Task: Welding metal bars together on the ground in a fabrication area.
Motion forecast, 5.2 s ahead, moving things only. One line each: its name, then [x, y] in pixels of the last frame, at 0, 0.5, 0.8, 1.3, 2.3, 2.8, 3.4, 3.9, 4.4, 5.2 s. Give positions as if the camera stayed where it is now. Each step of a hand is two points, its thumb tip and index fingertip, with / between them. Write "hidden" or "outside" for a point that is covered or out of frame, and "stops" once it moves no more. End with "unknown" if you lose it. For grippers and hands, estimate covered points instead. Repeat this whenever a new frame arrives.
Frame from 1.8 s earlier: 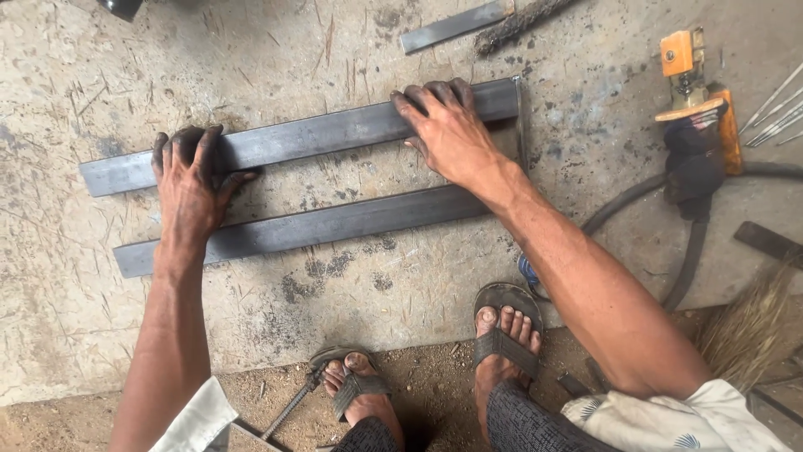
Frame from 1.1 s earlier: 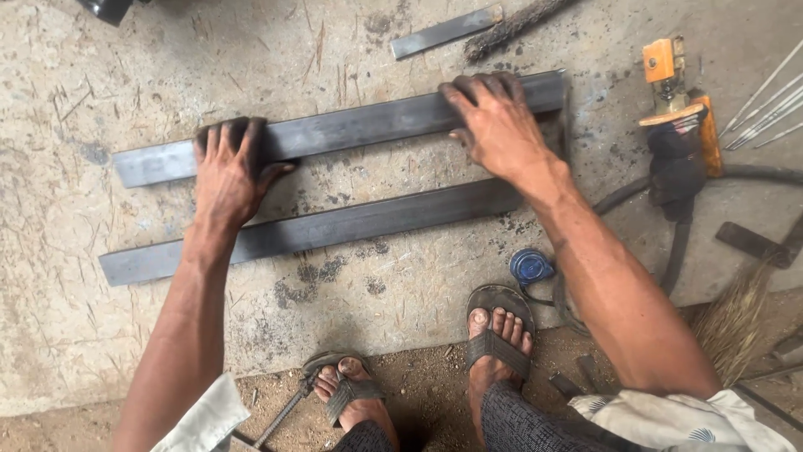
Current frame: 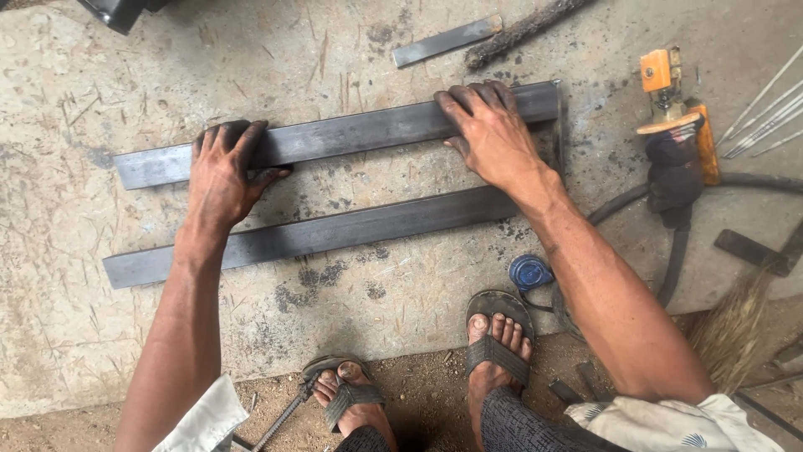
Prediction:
steel tube with end plate: [338, 136] [323, 151] stops
plain steel tube: [312, 235] [312, 235] [331, 253] [335, 231] [350, 228] [339, 216] [352, 214] [348, 215] [324, 226] [324, 230]
long rusty metal rod: [522, 30] [522, 30] [522, 30] [522, 30] [548, 73] outside stops
orange and black electrode holder: [673, 138] [673, 138] [673, 138] [673, 138] [673, 138] [673, 138] [697, 152] [668, 297] [616, 259] [619, 255]
left hand: [289, 177]/[262, 124] [308, 210]/[271, 151] [338, 282]/[301, 228] [358, 259]/[313, 204] [360, 252]/[333, 205] [366, 245]/[332, 193] [367, 244]/[331, 191] [364, 243]/[329, 192] [353, 248]/[321, 201] [349, 248]/[322, 204]
right hand: [447, 146]/[441, 98] [455, 168]/[461, 116] [565, 324]/[582, 298] [655, 338]/[673, 317] [585, 80]/[568, 55] [621, 142]/[636, 103] [652, 187]/[749, 140] [638, 293]/[708, 275] [604, 274]/[651, 239] [608, 271]/[651, 225]

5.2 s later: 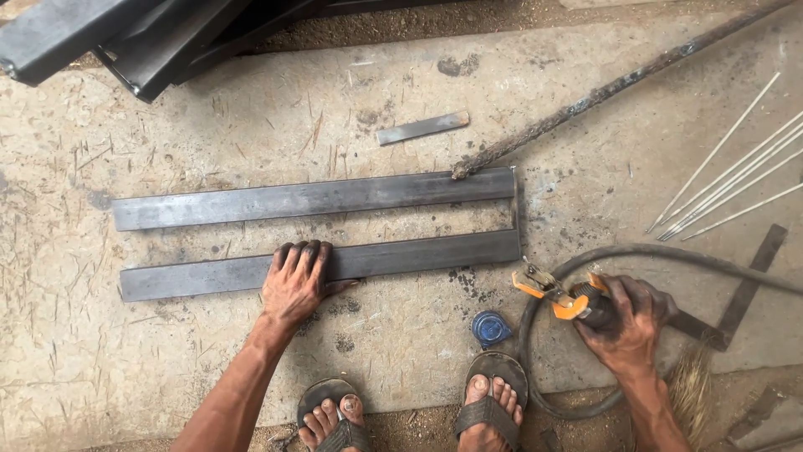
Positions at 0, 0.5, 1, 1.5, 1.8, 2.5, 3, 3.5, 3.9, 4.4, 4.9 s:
plain steel tube: [322, 265] [316, 265] [314, 266] [314, 266] [314, 266] [308, 266] [300, 262] [303, 256] [326, 257] stops
orange and black electrode holder: [580, 303] [583, 302] [579, 302] [579, 299] [580, 299] [544, 227] [540, 217] [554, 230] [581, 311] [578, 300] [576, 299]
right hand: [571, 318]/[604, 278] [576, 320]/[606, 280] [574, 323]/[600, 278] [572, 319]/[599, 275] [574, 318]/[601, 274] [539, 254]/[575, 203] [537, 251]/[571, 194] [548, 262]/[583, 209] [584, 323]/[602, 292] [574, 315]/[603, 280] [574, 319]/[597, 278]

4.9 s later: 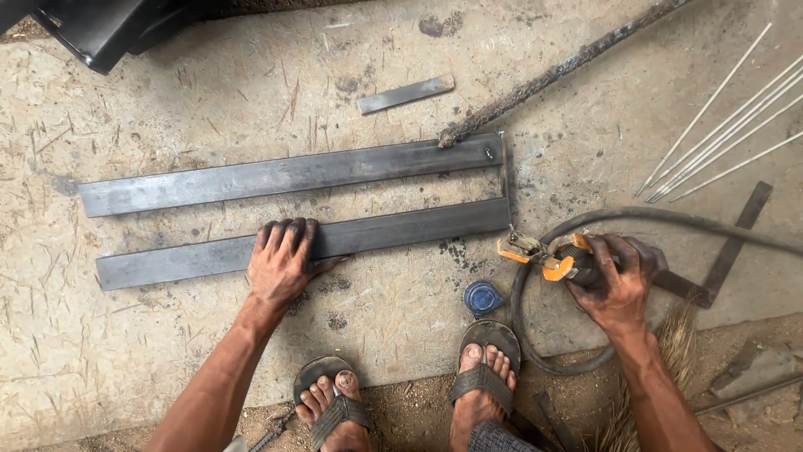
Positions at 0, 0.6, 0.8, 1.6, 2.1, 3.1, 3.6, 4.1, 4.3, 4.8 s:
plain steel tube: [306, 242] [300, 244] [300, 245] [297, 243] [300, 241] [301, 274] stops
orange and black electrode holder: [567, 264] [569, 265] [569, 267] [572, 270] [568, 262] [679, 325] [604, 297] [610, 311] stops
left hand: [337, 263]/[311, 221] [337, 265]/[311, 222] [335, 264]/[312, 224] [334, 257]/[313, 220] [337, 259]/[311, 221] [302, 265]/[266, 220] unknown
right hand: [565, 283]/[589, 242] [563, 283]/[590, 243] [565, 284]/[590, 244] [576, 277]/[598, 248] [563, 271]/[588, 243] [648, 347]/[654, 336] [589, 321]/[616, 318] [595, 340]/[629, 319] [596, 340]/[625, 324] [592, 338]/[620, 322]

